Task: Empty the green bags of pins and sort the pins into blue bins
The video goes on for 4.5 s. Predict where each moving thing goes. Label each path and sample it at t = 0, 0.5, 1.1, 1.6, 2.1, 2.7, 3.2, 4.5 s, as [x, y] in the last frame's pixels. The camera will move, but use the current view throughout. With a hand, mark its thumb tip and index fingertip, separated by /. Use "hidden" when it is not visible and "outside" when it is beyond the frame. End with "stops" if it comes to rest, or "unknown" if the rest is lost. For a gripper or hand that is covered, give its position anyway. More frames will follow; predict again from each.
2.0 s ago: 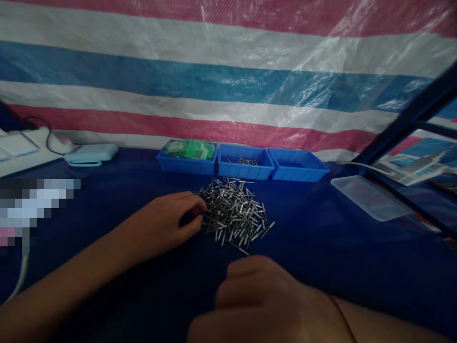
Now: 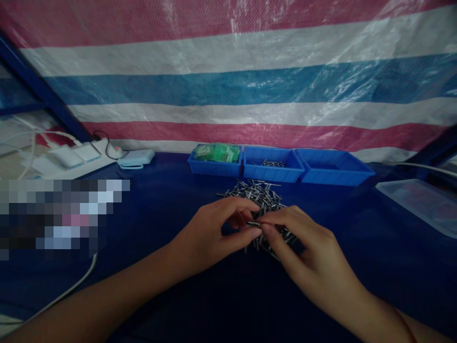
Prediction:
small metal pin: [253, 224] [259, 223] [262, 219] [260, 213] [268, 165] hidden hidden hidden
left hand: [256, 231]/[260, 214] [257, 226]/[259, 227] [254, 220]/[258, 220] [251, 216]/[258, 211] [244, 226]/[248, 218] [244, 230]/[246, 230] [247, 234]/[248, 231] [249, 229]/[250, 227]
right hand: [266, 229]/[257, 229] [261, 229]/[254, 238] [266, 231]/[263, 220] [273, 214]/[276, 220] [268, 169]/[271, 164] [268, 209]/[266, 203] [267, 213]/[263, 208] [268, 219]/[263, 217]

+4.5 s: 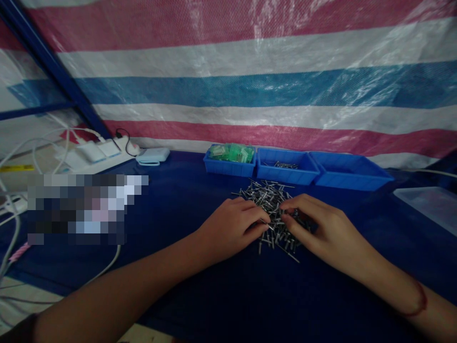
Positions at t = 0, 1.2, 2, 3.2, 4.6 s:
small metal pin: hidden hidden hidden [284, 224] [276, 218]
left hand: [267, 227]/[268, 225] [259, 227]/[264, 228] [263, 229]/[266, 229] [283, 233]/[285, 229] [278, 222]/[275, 219]
right hand: [287, 217]/[280, 215] [281, 233]/[280, 238] [282, 229]/[281, 232] [285, 229]/[284, 215] [281, 224]/[277, 223]

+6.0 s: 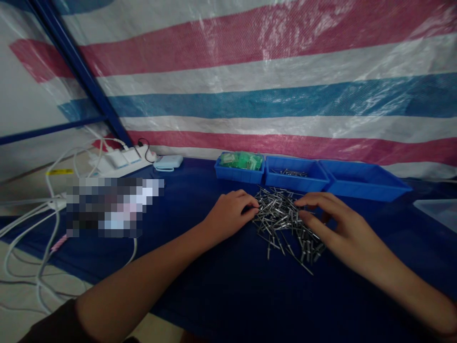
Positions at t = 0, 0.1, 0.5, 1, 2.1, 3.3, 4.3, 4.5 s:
small metal pin: hidden hidden [278, 212] [287, 223] [289, 221] hidden hidden hidden
left hand: [258, 210]/[259, 211] [258, 209]/[258, 210] [272, 212]/[271, 214] [289, 227]/[288, 225] [287, 223]/[289, 221] [249, 202]/[257, 202] [279, 212]/[283, 212] [283, 219]/[287, 214]
right hand: [300, 213]/[294, 205] [299, 214]/[293, 207] [289, 228]/[280, 215] [289, 233]/[276, 232] [288, 227]/[283, 231] [292, 191]/[293, 183] [287, 223]/[279, 226] [287, 225]/[277, 229]

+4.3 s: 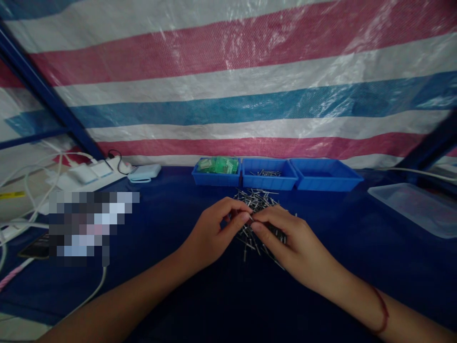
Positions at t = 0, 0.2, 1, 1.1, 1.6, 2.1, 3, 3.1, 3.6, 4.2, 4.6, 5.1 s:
small metal pin: hidden hidden hidden hidden [223, 205] [216, 201] [252, 219] [253, 219] [253, 220] [252, 220] [250, 218] [250, 217]
left hand: [247, 215]/[251, 214] [251, 221]/[254, 216] [246, 218]/[254, 218] [247, 219]/[255, 222] [216, 196]/[218, 195] [216, 202]/[215, 204] [251, 222]/[253, 228] [251, 222]/[254, 228] [253, 225]/[255, 230] [254, 227]/[251, 225] [248, 223]/[247, 222] [246, 215]/[244, 221]
right hand: [253, 225]/[248, 229] [253, 228]/[245, 232] [259, 228]/[255, 223] [261, 231]/[254, 229] [272, 153]/[275, 153] [260, 210]/[257, 198] [252, 225]/[247, 220] [253, 226]/[247, 220] [252, 227]/[245, 221] [255, 226]/[247, 220] [255, 222]/[252, 219] [253, 223]/[248, 225]

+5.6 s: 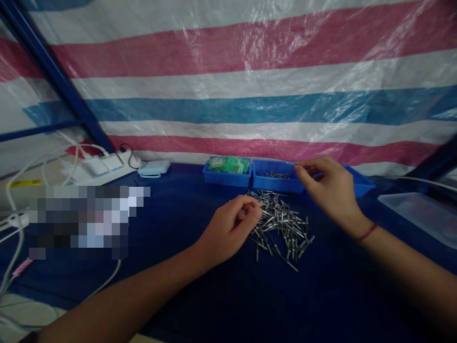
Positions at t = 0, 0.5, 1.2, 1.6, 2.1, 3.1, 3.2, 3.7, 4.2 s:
small metal pin: hidden hidden hidden hidden [270, 216] [270, 220] [271, 221] [267, 216] [270, 201]
left hand: [260, 210]/[261, 211] [235, 208]/[241, 207] [249, 215]/[249, 216] [246, 209]/[246, 212] [266, 216]/[267, 220] [273, 227]/[270, 230] [273, 227]/[271, 229] [267, 221]/[266, 220] [262, 214]/[253, 211]
right hand: [295, 168]/[292, 170] [288, 197]/[284, 194] [278, 210]/[273, 206] [276, 213]/[271, 208] [273, 222]/[268, 217] [272, 226]/[265, 220] [271, 226]/[265, 220] [274, 220]/[270, 215] [277, 204]/[271, 203]

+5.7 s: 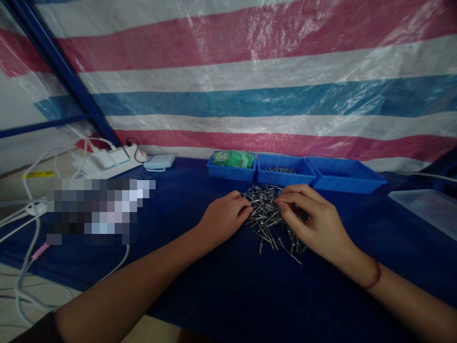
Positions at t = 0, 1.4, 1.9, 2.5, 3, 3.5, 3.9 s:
small metal pin: hidden [272, 207] [271, 210] [269, 208] [271, 208] [268, 205] [300, 158]
left hand: [253, 209]/[252, 211] [271, 215]/[272, 215] [272, 216]/[272, 216] [267, 213]/[267, 212] [268, 211]/[264, 214] [267, 210]/[266, 207] [263, 211]/[264, 195]
right hand: [281, 204]/[276, 206] [276, 211]/[274, 212] [274, 213]/[270, 211] [274, 212]/[271, 212] [274, 210]/[271, 220] [276, 208]/[274, 214] [306, 164]/[303, 163]

